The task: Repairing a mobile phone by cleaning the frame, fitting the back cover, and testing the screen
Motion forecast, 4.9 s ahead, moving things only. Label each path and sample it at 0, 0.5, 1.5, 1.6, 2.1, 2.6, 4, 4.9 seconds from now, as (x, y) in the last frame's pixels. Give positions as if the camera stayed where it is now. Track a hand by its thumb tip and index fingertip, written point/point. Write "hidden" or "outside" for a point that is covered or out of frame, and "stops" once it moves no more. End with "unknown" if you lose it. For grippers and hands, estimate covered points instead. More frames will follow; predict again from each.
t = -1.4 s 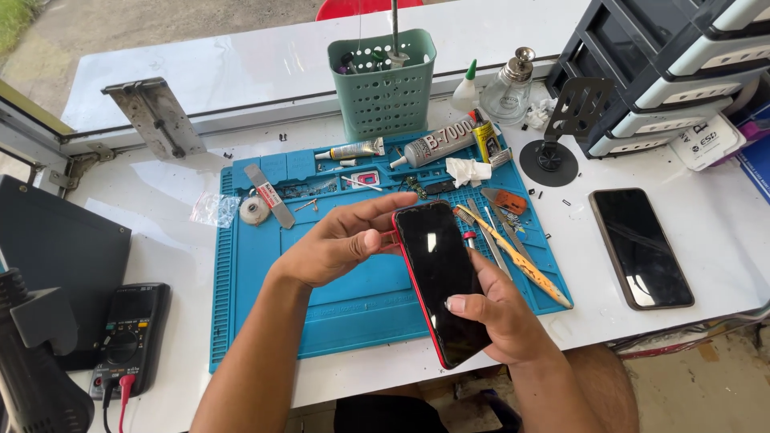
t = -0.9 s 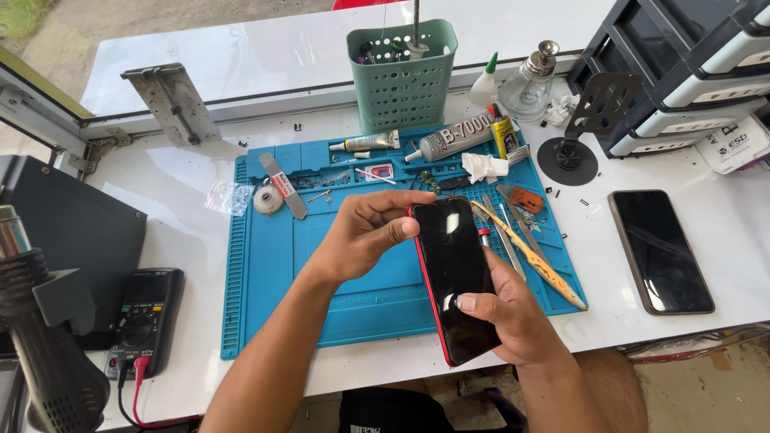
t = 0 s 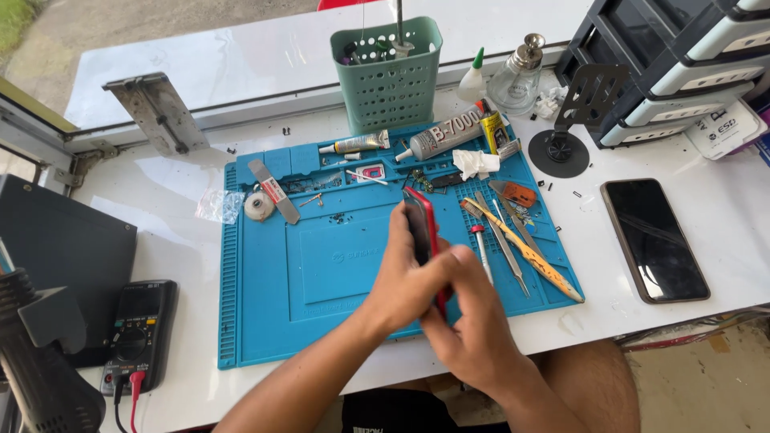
red Oppo smartphone: (426, 244) (376, 237) (382, 241) (388, 238) (388, 239) (380, 226) (410, 256) (403, 245)
crumpled white tissue: (474, 162) (474, 162) (462, 138) (426, 168) (346, 239) (340, 293) (451, 202) (401, 286)
left hand: (459, 249)/(430, 207) (344, 189)/(428, 181) (358, 187)/(422, 181) (360, 188)/(419, 186) (352, 185)/(406, 161) (347, 181)/(394, 156) (381, 200)/(419, 198) (378, 199)/(421, 171)
right hand: (422, 297)/(429, 260) (372, 387)/(371, 303) (468, 149)/(463, 135) (434, 176)/(431, 161) (364, 247)/(356, 239) (358, 294)/(352, 290) (451, 210)/(442, 205) (399, 294)/(392, 270)

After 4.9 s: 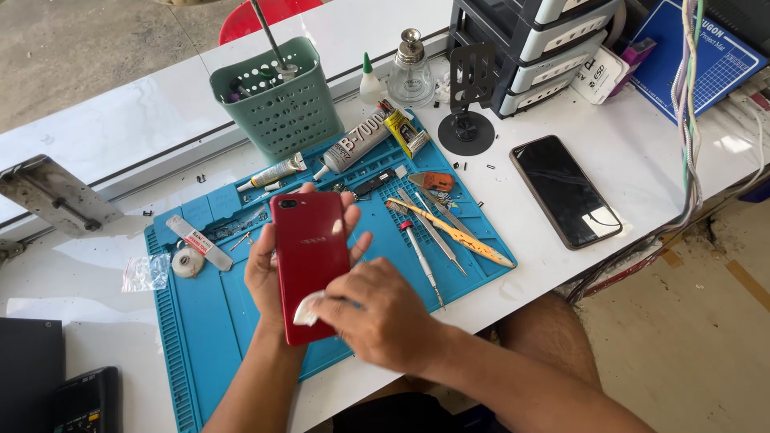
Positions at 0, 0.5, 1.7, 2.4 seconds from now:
red Oppo smartphone: (313, 266) (316, 265) (343, 278) (310, 263)
crumpled white tissue: (308, 309) (339, 276) (313, 267) (375, 222)
left hand: (271, 229)/(314, 190) (276, 226)/(317, 186) (307, 239)/(348, 204) (269, 225)/(300, 197)
right hand: (320, 314)/(307, 292) (351, 279)/(339, 273) (329, 273)/(313, 263) (389, 235)/(382, 224)

